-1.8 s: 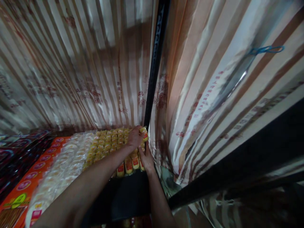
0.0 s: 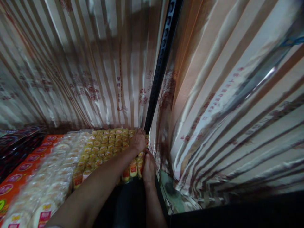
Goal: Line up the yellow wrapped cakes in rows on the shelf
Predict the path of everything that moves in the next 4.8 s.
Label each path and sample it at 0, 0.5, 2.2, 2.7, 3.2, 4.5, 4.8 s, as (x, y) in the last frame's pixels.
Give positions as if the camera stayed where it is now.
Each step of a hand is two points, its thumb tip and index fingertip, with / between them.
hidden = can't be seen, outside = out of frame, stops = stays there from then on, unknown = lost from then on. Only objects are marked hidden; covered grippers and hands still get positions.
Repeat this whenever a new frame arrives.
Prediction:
left hand: (146, 137)/(147, 133) (137, 184)/(147, 179) unknown
right hand: (149, 155)/(145, 149) (147, 159)/(146, 151) outside unknown

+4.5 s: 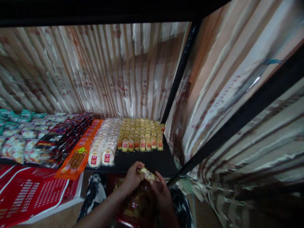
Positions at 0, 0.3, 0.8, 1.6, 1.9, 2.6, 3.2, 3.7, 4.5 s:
yellow wrapped cake: (148, 175) (153, 169) (157, 164) (158, 158) (159, 156) (160, 152) (165, 137) (167, 128) (165, 130)
left hand: (142, 175)/(144, 168) (147, 173)/(146, 168) (153, 169)/(150, 165) (157, 163)/(156, 157) (158, 160)/(157, 156) (159, 156)/(157, 151) (162, 136)/(161, 131) (165, 129)/(168, 125) (164, 130)/(165, 128)
right hand: (152, 181)/(155, 172) (157, 170)/(162, 164) (160, 163)/(162, 158) (166, 155)/(164, 152) (163, 156)/(161, 153) (164, 154)/(167, 150) (170, 145)/(170, 141) (161, 144)/(162, 139) (161, 144)/(163, 139)

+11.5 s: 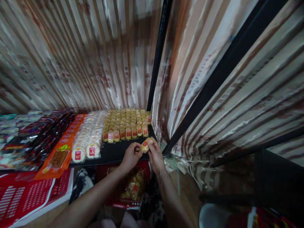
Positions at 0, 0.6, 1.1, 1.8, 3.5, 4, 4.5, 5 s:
yellow wrapped cake: (147, 144) (146, 139) (147, 120) (151, 120) stops
left hand: (142, 151)/(142, 149) (145, 139)/(145, 136) (146, 121)/(146, 113) (149, 121)/(153, 116) unknown
right hand: (149, 142)/(151, 136) (148, 136)/(148, 132) (146, 134)/(147, 128) (147, 135)/(147, 130) (127, 169)/(124, 168) (125, 184)/(127, 184) (131, 178)/(126, 175) (129, 175)/(129, 168)

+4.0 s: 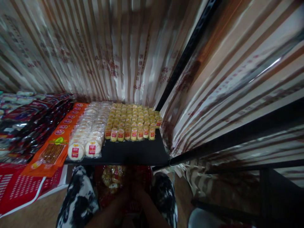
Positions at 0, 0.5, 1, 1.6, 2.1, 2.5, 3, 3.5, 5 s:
yellow wrapped cake: hidden hidden (129, 174) (139, 153) (152, 130) (160, 122) (159, 123) (160, 123) (159, 126)
right hand: (124, 186)/(125, 186) (132, 183)/(126, 178) (133, 183)/(132, 173) (152, 157)/(150, 151) (164, 139)/(165, 133) (163, 137)/(164, 130) (155, 136)/(158, 130) (157, 136)/(158, 130) unknown

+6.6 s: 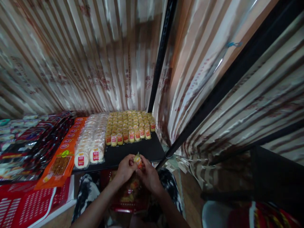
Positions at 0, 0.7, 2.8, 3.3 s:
yellow wrapped cake: (138, 161) (153, 129) stops
left hand: (135, 164)/(137, 159) (152, 129)/(153, 125) (129, 190)/(132, 188) (131, 186)/(132, 182)
right hand: (138, 167)/(140, 155) (153, 141)/(156, 132) (134, 178)/(131, 173) (131, 180)/(129, 178)

